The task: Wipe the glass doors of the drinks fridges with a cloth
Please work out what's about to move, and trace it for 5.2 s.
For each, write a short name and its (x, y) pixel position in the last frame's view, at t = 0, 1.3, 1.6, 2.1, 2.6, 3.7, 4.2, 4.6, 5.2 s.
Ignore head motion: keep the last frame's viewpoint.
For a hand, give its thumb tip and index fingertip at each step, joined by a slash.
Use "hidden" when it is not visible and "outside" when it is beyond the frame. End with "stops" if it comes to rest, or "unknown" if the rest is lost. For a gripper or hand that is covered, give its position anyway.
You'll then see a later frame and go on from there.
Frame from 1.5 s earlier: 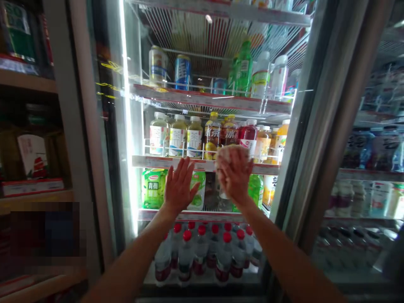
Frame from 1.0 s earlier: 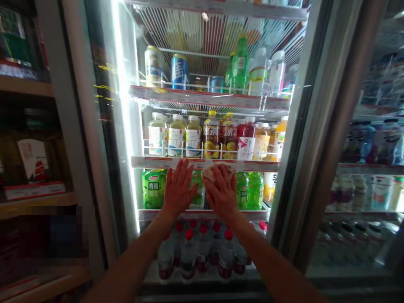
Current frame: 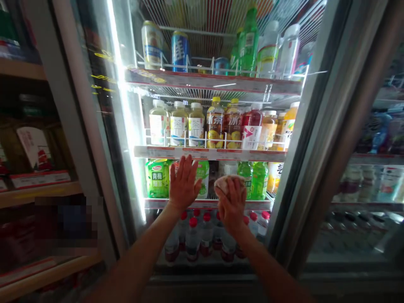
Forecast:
pale cleaning cloth: (228, 185) (242, 212) (257, 206) (272, 187) (275, 173) (282, 151) (281, 144) (289, 127) (300, 103)
left hand: (200, 178)/(197, 160) (198, 190)/(200, 176) (198, 190)/(199, 176) (198, 190)/(199, 176) (198, 190)/(199, 176) (198, 190)/(199, 176) (194, 168)/(194, 151) (193, 151)/(192, 131) (191, 142)/(190, 120)
right hand: (221, 198)/(215, 187) (238, 224)/(231, 214) (245, 217)/(243, 203) (256, 196)/(258, 183) (259, 181)/(274, 167) (262, 162)/(273, 144) (263, 156)/(274, 137) unknown

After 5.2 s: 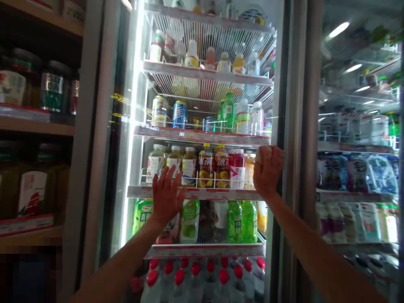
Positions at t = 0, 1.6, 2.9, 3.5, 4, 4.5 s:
pale cleaning cloth: (268, 157) hidden (207, 147) (225, 149) (240, 154) (250, 156)
left hand: (185, 186)/(185, 169) (163, 154)/(156, 138) (177, 161)/(174, 144) (183, 164)/(182, 148) stops

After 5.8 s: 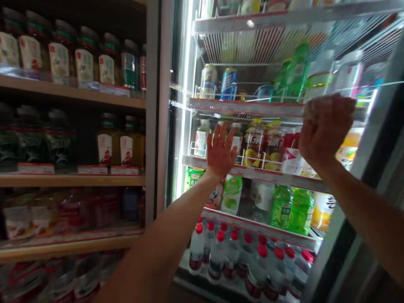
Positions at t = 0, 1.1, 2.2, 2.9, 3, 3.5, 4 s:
pale cleaning cloth: (327, 111) (195, 87) (206, 84) (210, 113) (248, 135) (228, 130) (214, 124)
left hand: (235, 147)/(233, 130) (210, 89)/(207, 78) (221, 84)/(217, 67) (220, 122)/(219, 104) (249, 142)/(257, 126) (235, 138)/(238, 121) (225, 132)/(224, 115)
right hand: (298, 129)/(309, 105) (329, 116)/(346, 96) (316, 119)/(333, 95) (315, 122)/(339, 92) (314, 122)/(336, 94) (312, 122)/(332, 100) (300, 131)/(315, 110)

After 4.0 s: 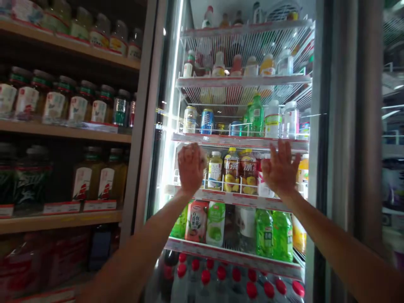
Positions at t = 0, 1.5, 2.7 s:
pale cleaning cloth: (193, 156) (179, 146) (198, 138)
left hand: (203, 162)/(201, 148) (192, 152)/(190, 138) (209, 145)/(208, 131)
right hand: (262, 160)/(269, 143) (258, 164)/(262, 146) (258, 165)/(262, 148)

